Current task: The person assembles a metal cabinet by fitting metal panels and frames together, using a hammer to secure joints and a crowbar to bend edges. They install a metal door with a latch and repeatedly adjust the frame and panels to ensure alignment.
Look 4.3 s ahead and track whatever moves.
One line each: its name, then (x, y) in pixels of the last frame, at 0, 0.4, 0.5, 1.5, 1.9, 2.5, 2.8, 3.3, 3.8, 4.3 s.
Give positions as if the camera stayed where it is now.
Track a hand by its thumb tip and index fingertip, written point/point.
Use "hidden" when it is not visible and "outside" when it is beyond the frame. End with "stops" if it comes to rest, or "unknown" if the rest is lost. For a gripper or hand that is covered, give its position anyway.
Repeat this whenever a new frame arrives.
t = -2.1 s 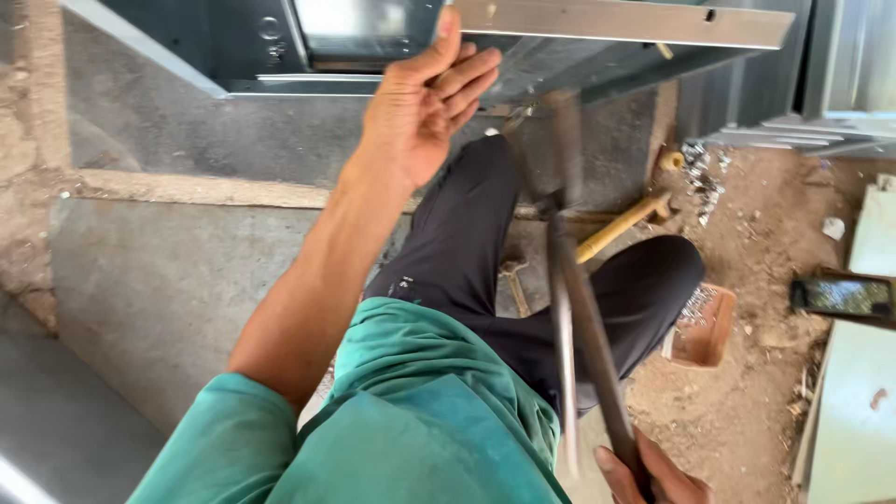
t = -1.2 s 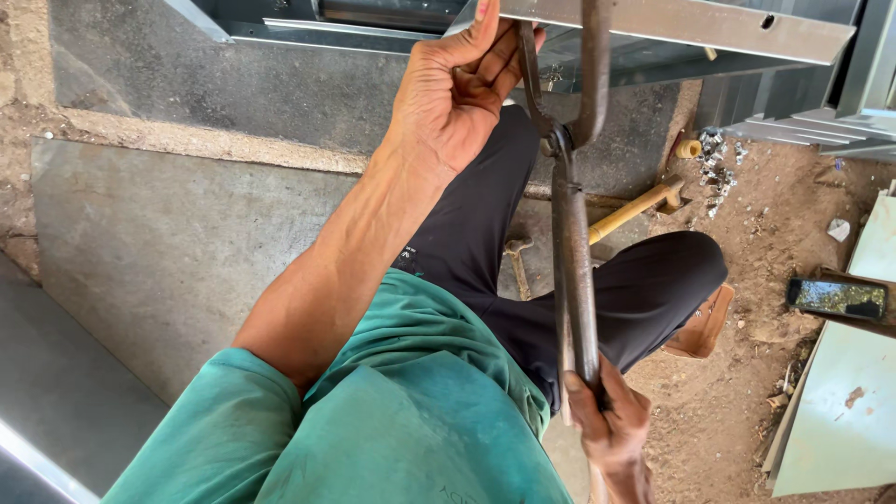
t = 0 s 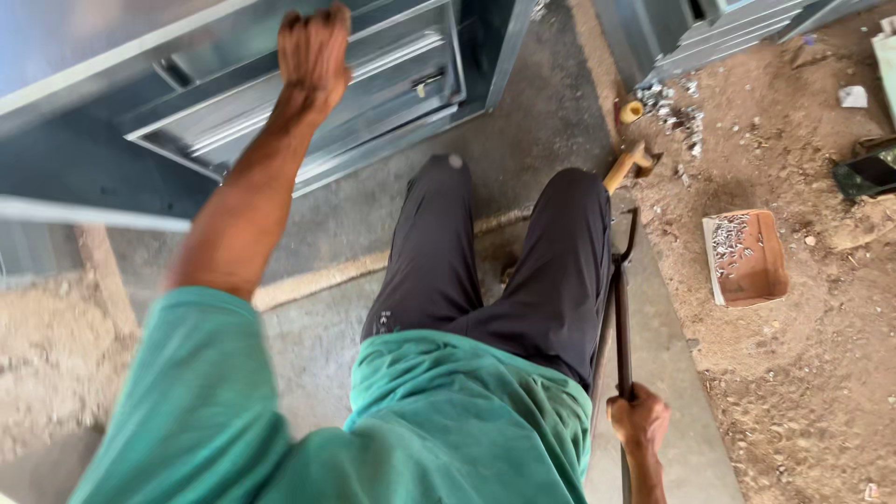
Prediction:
metal cabinet with inner panels: (266, 98) outside outside outside hidden hidden hidden hidden hidden hidden
open metal cabinet body: (21, 500) (21, 500) (21, 500) (21, 500) (21, 500) (21, 500) (21, 500) outside outside (151, 244)
left hand: (337, 57)/(341, 34) (152, 40)/(225, 43) outside outside outside unknown
right hand: (618, 404)/(621, 392) (569, 33)/outside outside outside outside outside (224, 210)/(209, 185) (305, 323)/(296, 314) outside (234, 41)/(292, 87)

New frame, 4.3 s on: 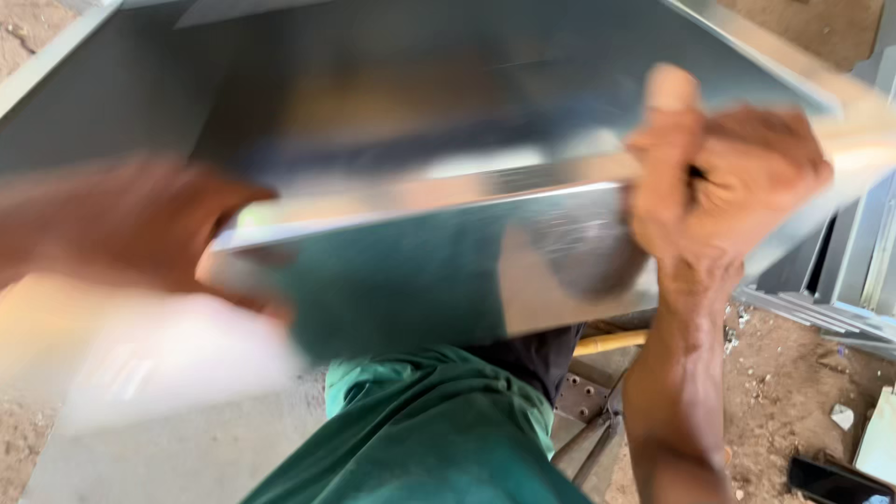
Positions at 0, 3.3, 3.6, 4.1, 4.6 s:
open metal cabinet body: (420, 168) (555, 130) (561, 132) (568, 136) (583, 85)
left hand: (271, 311)/(228, 252) outside unknown

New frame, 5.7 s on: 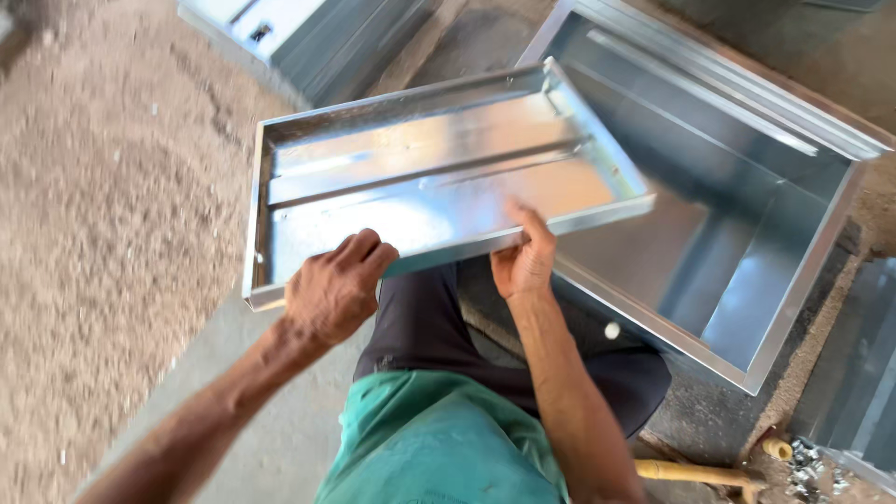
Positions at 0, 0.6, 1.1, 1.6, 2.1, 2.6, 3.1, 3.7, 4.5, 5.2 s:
open metal cabinet body: (700, 196) (700, 196) (700, 196) (700, 196) (700, 196) (637, 201) (643, 214) (594, 228) (651, 202) (641, 166)
ribbed tray-like metal panel: (434, 182) (216, 345) (221, 323) stops
plain metal door panel: (259, 21) hidden hidden outside (537, 149) (597, 152) (568, 170) (576, 170) stops
large yellow-handled hammer: (693, 475) (693, 475) (693, 475) (693, 475) (693, 475) (693, 475) (693, 475) (693, 475) (626, 260) (562, 204)
left hand: (365, 260)/(386, 257) (258, 390)/(253, 376) unknown
right hand: (522, 199)/(517, 189) (349, 296)/(342, 295) (483, 301)/(479, 295) (470, 108)/(522, 48) (606, 247)/(596, 252) (632, 238)/(649, 239) (605, 218)/(612, 241) (755, 400)/(775, 395) (616, 307)/(612, 281) (578, 227)/(577, 209)

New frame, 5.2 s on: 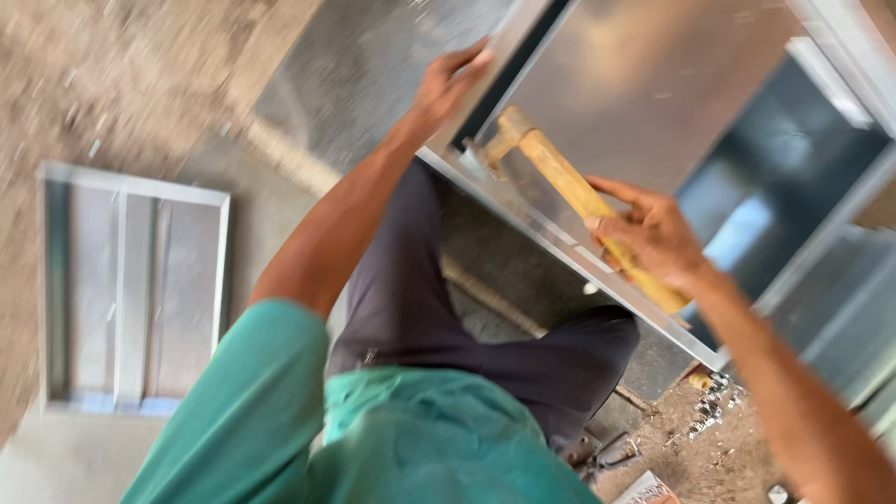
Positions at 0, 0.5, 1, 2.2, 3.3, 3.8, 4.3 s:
open metal cabinet body: (672, 140) (685, 152) (670, 143) stops
plain metal door panel: (616, 98) (610, 97) (598, 99) (720, 119) stops
metal door with latch: hidden hidden hidden (814, 252) (733, 205) (709, 188) (737, 195)
large yellow-handled hammer: (585, 203) (699, 203) (624, 427) (635, 442) (635, 423) (882, 470) outside
left hand: (500, 45)/(494, 25) (515, 76)/(506, 19) (600, 245)/(630, 197) (742, 245)/(747, 205) (701, 174)/(669, 169) (687, 148)/(664, 144) (703, 164)/(698, 123)
right hand: (595, 227)/(592, 192) (638, 202)/(644, 212) (581, 424)/(587, 438) (798, 336)/(808, 333) (593, 401)/(591, 414) (790, 443)/(792, 407) (833, 421)/(821, 401)

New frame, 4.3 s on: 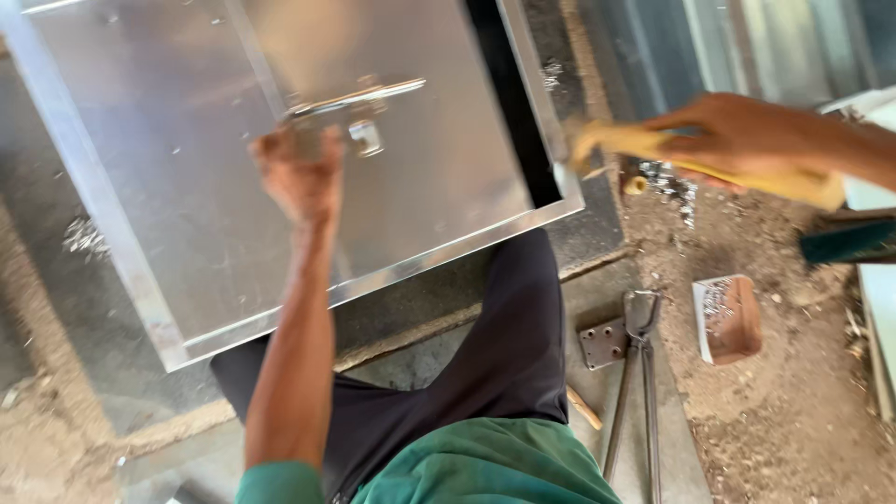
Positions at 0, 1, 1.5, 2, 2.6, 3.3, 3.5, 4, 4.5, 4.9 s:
metal door with latch: (392, 105) (360, 109) (286, 155) (392, 102) (426, 106) (423, 108) (419, 87) (433, 127) (421, 98) (422, 93)
large yellow-handled hammer: (693, 161) (583, 311) (583, 311) (583, 311) (583, 311) (583, 311) (583, 311) (583, 311) (588, 303) (576, 318)
small wooden-handled hammer: (584, 407) (584, 407) (584, 407) (584, 407) (584, 407) (580, 408) (560, 359) (562, 351) (557, 375) (557, 375)
left hand: (337, 125)/(292, 111) (294, 156)/(293, 165) (236, 205)/(187, 204) (337, 141)/(286, 130) (371, 131)/(318, 102) (350, 127)/(312, 77) (343, 122)/(316, 71) (359, 107)/(319, 112) (361, 118)/(351, 140) (364, 118)/(350, 138)
right hand: (658, 155)/(646, 142) (500, 9)/(493, 7) outside (530, 65)/(545, 50) (571, 179)/(569, 209) (529, 365)/(540, 352) (551, 357)/(558, 348) (565, 345)/(585, 323) (568, 303)/(582, 295) (553, 310)/(566, 314)

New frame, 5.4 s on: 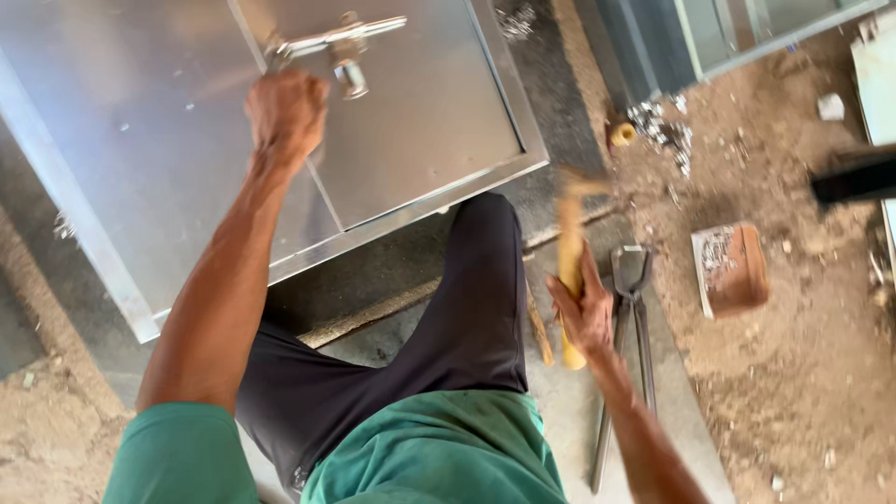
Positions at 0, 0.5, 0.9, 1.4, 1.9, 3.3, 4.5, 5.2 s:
metal door with latch: (378, 77) (370, 85) (337, 105) (314, 98) (385, 84) (312, 56) (206, 93) (206, 93)
large yellow-handled hammer: (571, 266) (617, 226) (593, 139) (563, 115) (662, 240) (551, 305) (551, 305) hidden
left hand: (323, 70)/(312, 93) (298, 95)/(294, 118) (261, 99)/(258, 121) (235, 114)/(185, 91) (322, 94)/(269, 80) (250, 105)/(249, 117) (495, 158)/(477, 175) (165, 211)/(117, 210)
right hand: (553, 281)/(583, 242) (612, 230)/(609, 194) (584, 153)/(561, 110) (541, 111)/(533, 99) (637, 233)/(631, 206) (546, 207)/(548, 201) outside outside

